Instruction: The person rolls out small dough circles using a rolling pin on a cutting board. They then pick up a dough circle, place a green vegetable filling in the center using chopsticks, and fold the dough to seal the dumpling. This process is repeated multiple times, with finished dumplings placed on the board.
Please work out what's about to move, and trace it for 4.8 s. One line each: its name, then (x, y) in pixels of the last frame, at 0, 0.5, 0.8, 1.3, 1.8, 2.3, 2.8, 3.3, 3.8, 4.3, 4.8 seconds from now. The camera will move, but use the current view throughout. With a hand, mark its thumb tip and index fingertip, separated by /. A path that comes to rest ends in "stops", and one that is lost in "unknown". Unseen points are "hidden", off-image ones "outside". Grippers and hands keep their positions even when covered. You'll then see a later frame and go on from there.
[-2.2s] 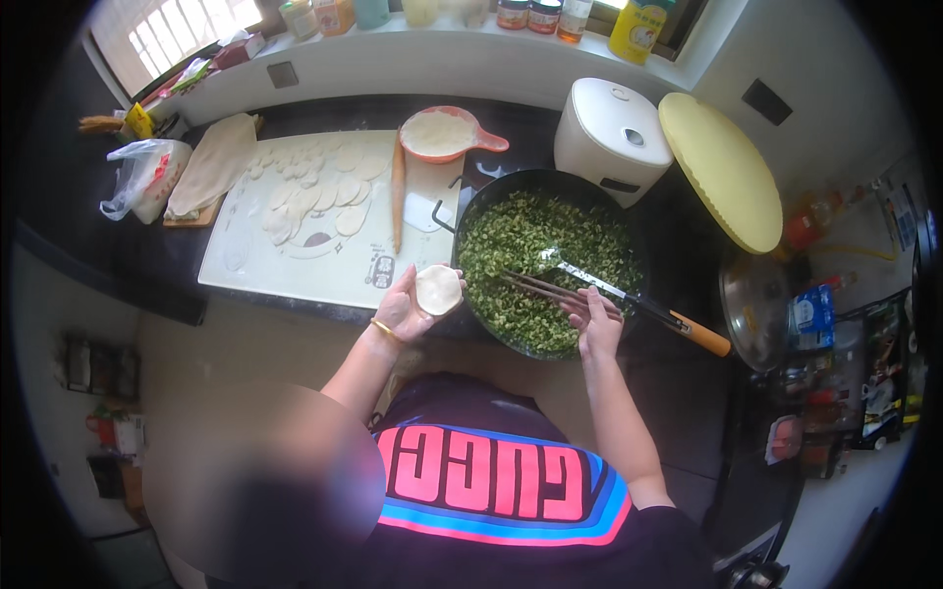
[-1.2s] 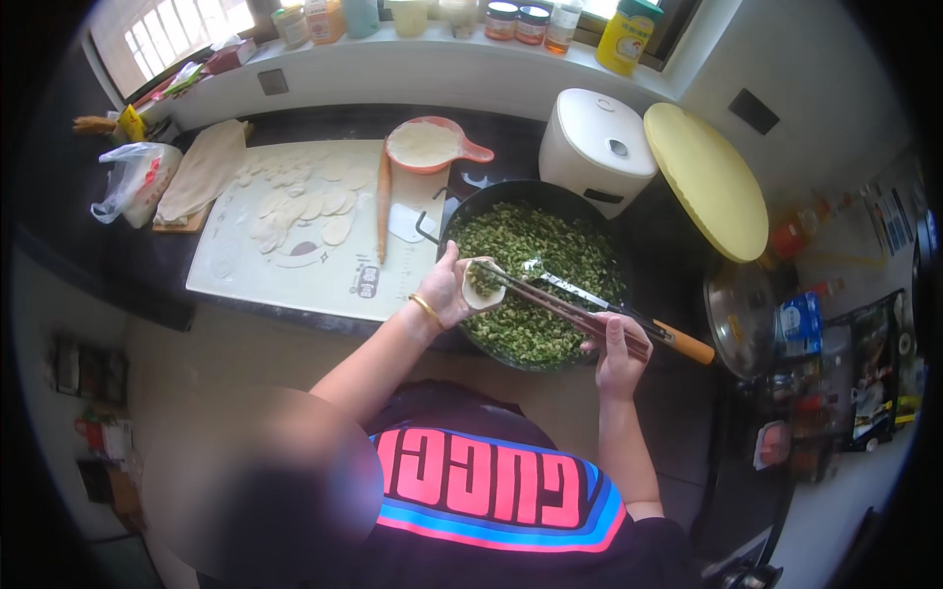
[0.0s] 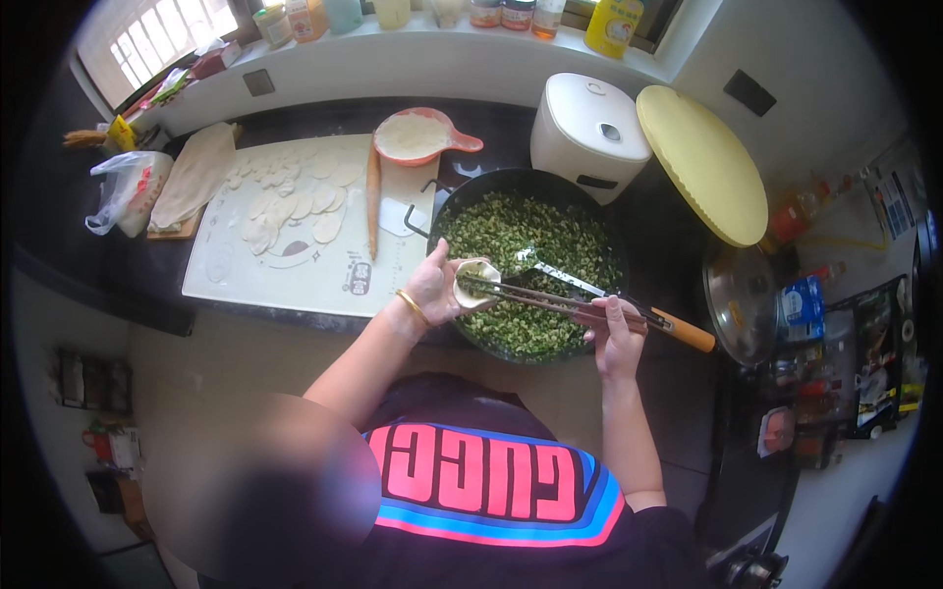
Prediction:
round dough wrapper (dumpling): (476, 284) (435, 270) (426, 273) (466, 271) (477, 279) (476, 281) stops
pair of brown chopsticks: (557, 302) (555, 311) (545, 301) (536, 298) (564, 293) (557, 293) (568, 291) (567, 290) (568, 297) (587, 299) (575, 296)
left hand: (440, 239)/(488, 259) (394, 241)/(445, 252) (383, 244)/(435, 252) (429, 237)/(478, 251) (443, 237)/(491, 254) unknown
right hand: (616, 300)/(602, 301) (579, 297)/(570, 300) (586, 293)/(574, 297) (581, 321)/(575, 314) (626, 290)/(609, 292) (618, 285)/(603, 290) (628, 284)/(610, 289) (624, 279)/(608, 286) (625, 287)/(609, 292) (649, 297)/(631, 300) (636, 290)/(617, 294)

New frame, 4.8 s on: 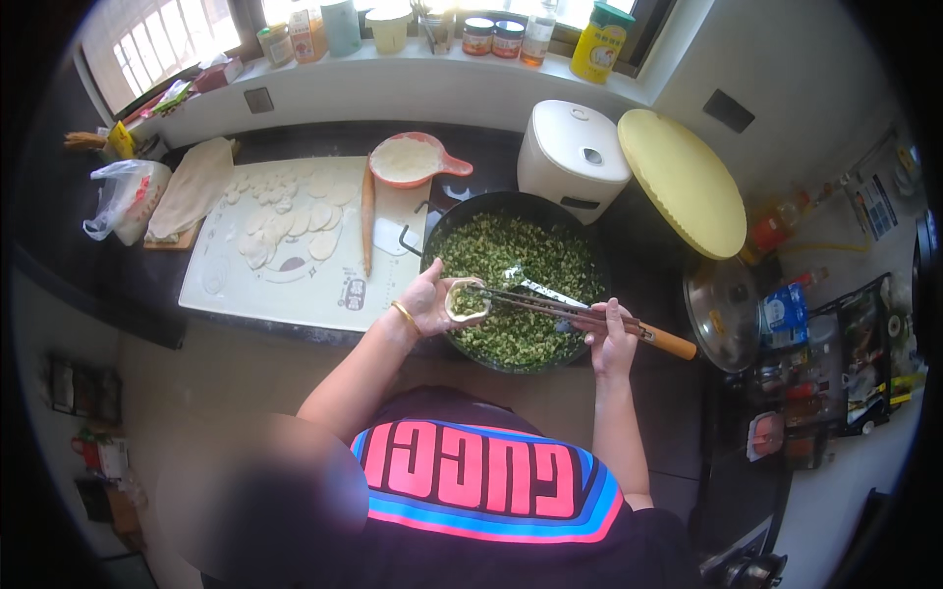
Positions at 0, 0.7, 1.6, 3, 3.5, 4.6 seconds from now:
round dough wrapper (dumpling): (467, 302) (451, 298) (441, 275) (465, 292) (479, 291) (464, 282)
left hand: (436, 258)/(483, 281) (427, 259)/(467, 281) (422, 231)/(462, 257) (470, 309)/(489, 276) (477, 300)/(487, 283) (465, 298)/(479, 273)
right hand: (617, 302)/(599, 307) (613, 306)/(598, 310) (462, 307)/(462, 265) (472, 298)/(477, 282) (483, 293)/(485, 289) (486, 298)/(489, 288)

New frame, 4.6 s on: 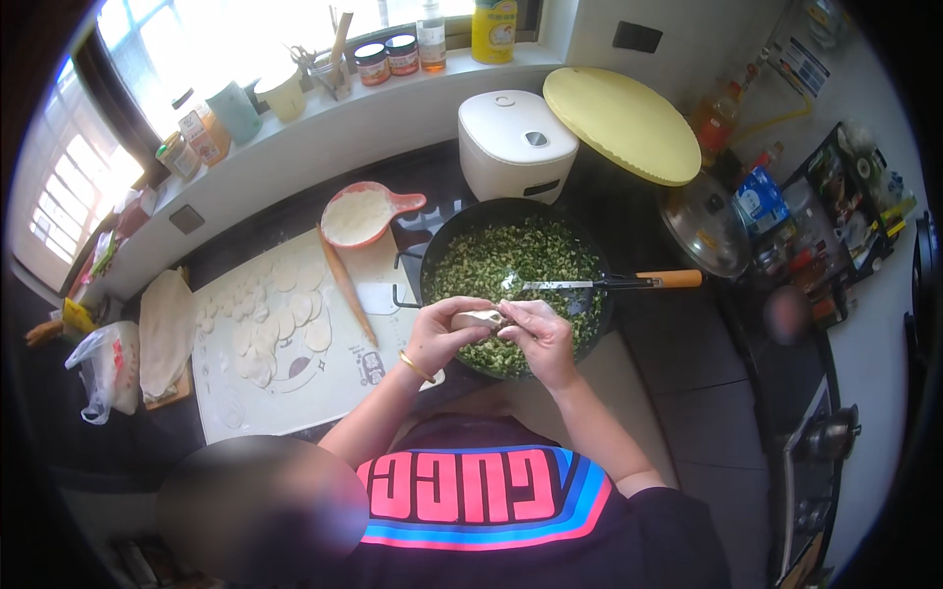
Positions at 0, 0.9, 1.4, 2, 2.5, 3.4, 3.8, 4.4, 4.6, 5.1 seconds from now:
round dough wrapper (dumpling): (479, 320) (470, 305) (456, 312) (450, 311) (457, 308) (490, 307) (493, 311) (490, 315) (488, 318) (482, 325)
left hand: (486, 334)/(488, 304) (481, 323)/(472, 262) (482, 323)/(445, 252) (464, 324)/(450, 275) (471, 321)/(455, 271) (496, 328)/(481, 271) (502, 327)/(481, 273) (494, 327)/(481, 280) (489, 327)/(479, 284) (486, 331)/(480, 293)
right hand: (506, 325)/(504, 315) (492, 312)/(490, 301) (474, 311)/(472, 302) (460, 305)/(454, 296) (470, 301)/(464, 292) (491, 293)/(490, 289) (496, 293)/(498, 291) (492, 304)/(495, 301) (490, 304)/(495, 303) (488, 315)/(491, 312)

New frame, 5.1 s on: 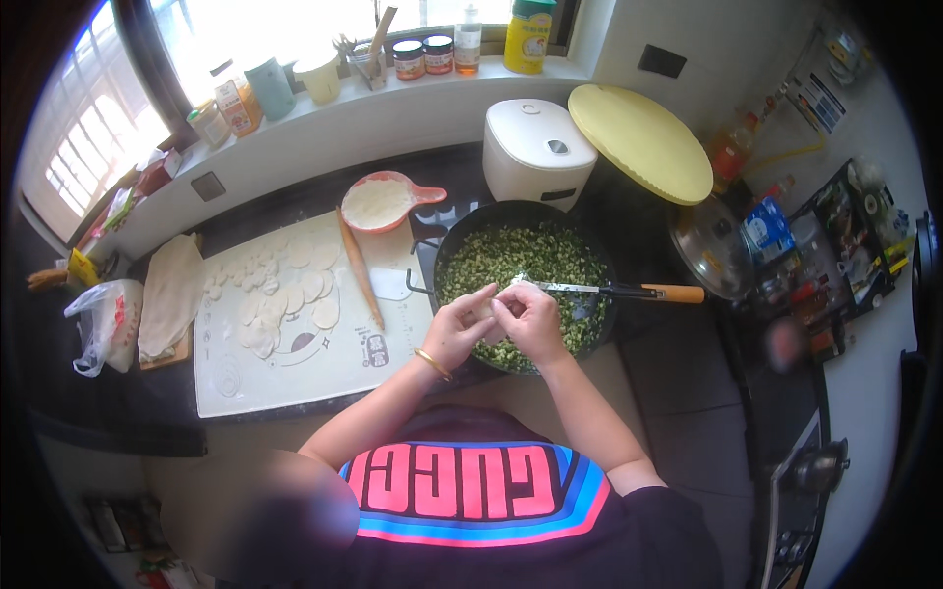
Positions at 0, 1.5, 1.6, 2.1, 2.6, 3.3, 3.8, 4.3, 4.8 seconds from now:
round dough wrapper (dumpling): (491, 315) (493, 317) (492, 316) (498, 316) (516, 315) (549, 312) (496, 316) hidden hidden
left hand: (493, 321)/(492, 285) (498, 325)/(496, 294) (498, 323)/(497, 294) (498, 322)/(495, 293) (513, 322)/(513, 295) (539, 321)/(536, 291) (505, 320)/(503, 293) (291, 374)/(289, 363) (256, 364)/(257, 354)
right hand: (497, 305)/(500, 303) (498, 308)/(502, 305) (497, 306)/(500, 304) (506, 309)/(509, 308) (520, 310)/(522, 309) (546, 303)/(547, 306) (500, 303)/(502, 304) (358, 359)/(357, 340) (318, 377)/(307, 347)

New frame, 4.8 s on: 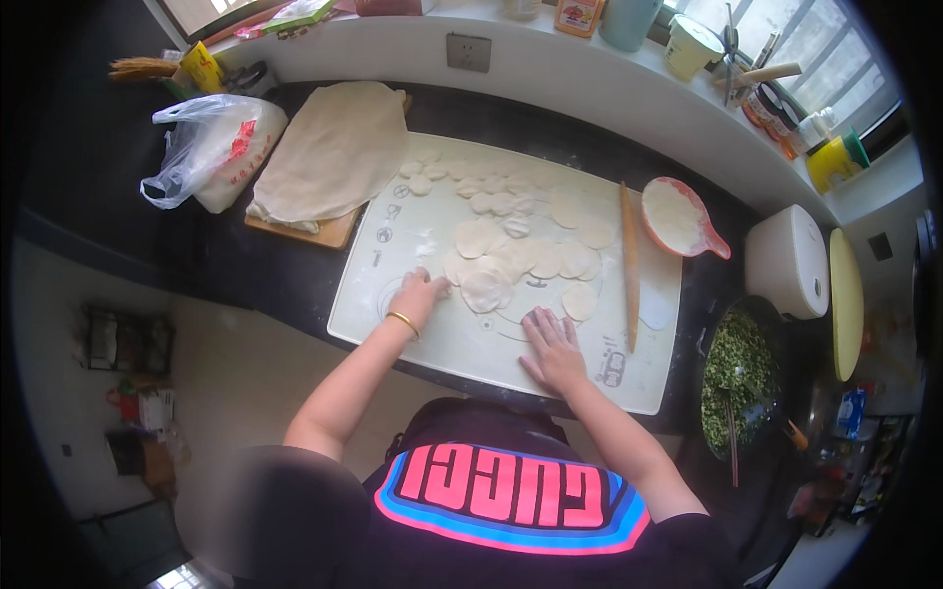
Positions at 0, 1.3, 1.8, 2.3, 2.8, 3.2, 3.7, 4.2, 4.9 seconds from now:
pair of brown chopsticks: (732, 439) (732, 439) (732, 439) (732, 439) (732, 439) (732, 439) (740, 423) (747, 408) (763, 413)
round dough wrapper (dumpling): hidden hidden (514, 258) (624, 331) (737, 394) (745, 407) (716, 379) (698, 384) (691, 383)
left hand: (436, 297)/(443, 285) (472, 235)/(462, 217) (518, 253)/(516, 242) (624, 317)/(623, 314) (735, 381)/(730, 378) (746, 403)/(739, 392) (717, 381)/(721, 363) (696, 363)/(708, 364) (689, 355)/(704, 361)
right hand: (525, 356)/(529, 318) (529, 353)/(532, 319) (561, 308)/(565, 295) (644, 324)/(642, 317) (756, 384)/(755, 379) (763, 398)/(762, 393) (741, 438)/(739, 435) (756, 404)/(751, 399) (776, 407)/(771, 403)

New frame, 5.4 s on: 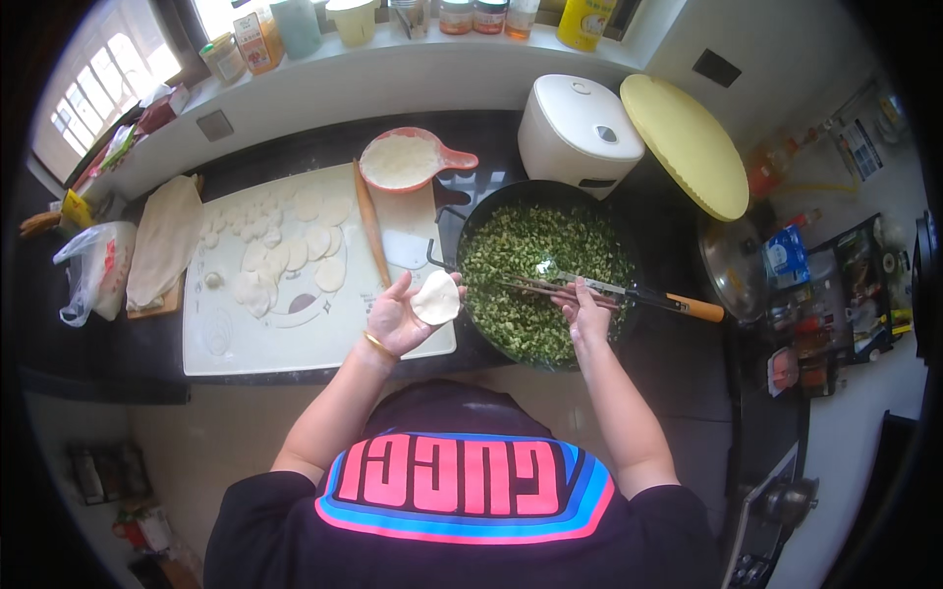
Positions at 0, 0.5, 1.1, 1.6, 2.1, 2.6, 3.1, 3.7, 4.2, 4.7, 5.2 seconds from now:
pair of brown chopsticks: (560, 293) (593, 293) (586, 305) (598, 291) (581, 280) (572, 274) (573, 296) (578, 286) (580, 286) (578, 291) (579, 294)
round dough wrapper (dumpling): (435, 297) (473, 278) (510, 263) (505, 268) (496, 271) (482, 269) (442, 265) (471, 277) (486, 275) (494, 276) (500, 282)
left hand: (404, 268)/(450, 274) (444, 245)/(485, 258) (480, 223)/(522, 239) (474, 226)/(518, 246) (461, 228)/(509, 245) (461, 242)/(493, 248) (418, 237)/(451, 245) (442, 242)/(482, 256) (457, 237)/(498, 252) (464, 237)/(506, 254) (472, 239)/(514, 259)
right hand: (581, 277)/(571, 285) (622, 283)/(608, 289) (610, 335)/(611, 329) (657, 284)/(639, 288) (646, 269)/(627, 276) (635, 263)/(615, 270) (596, 278)/(587, 286) (627, 280)/(611, 284) (642, 281)/(622, 286) stops

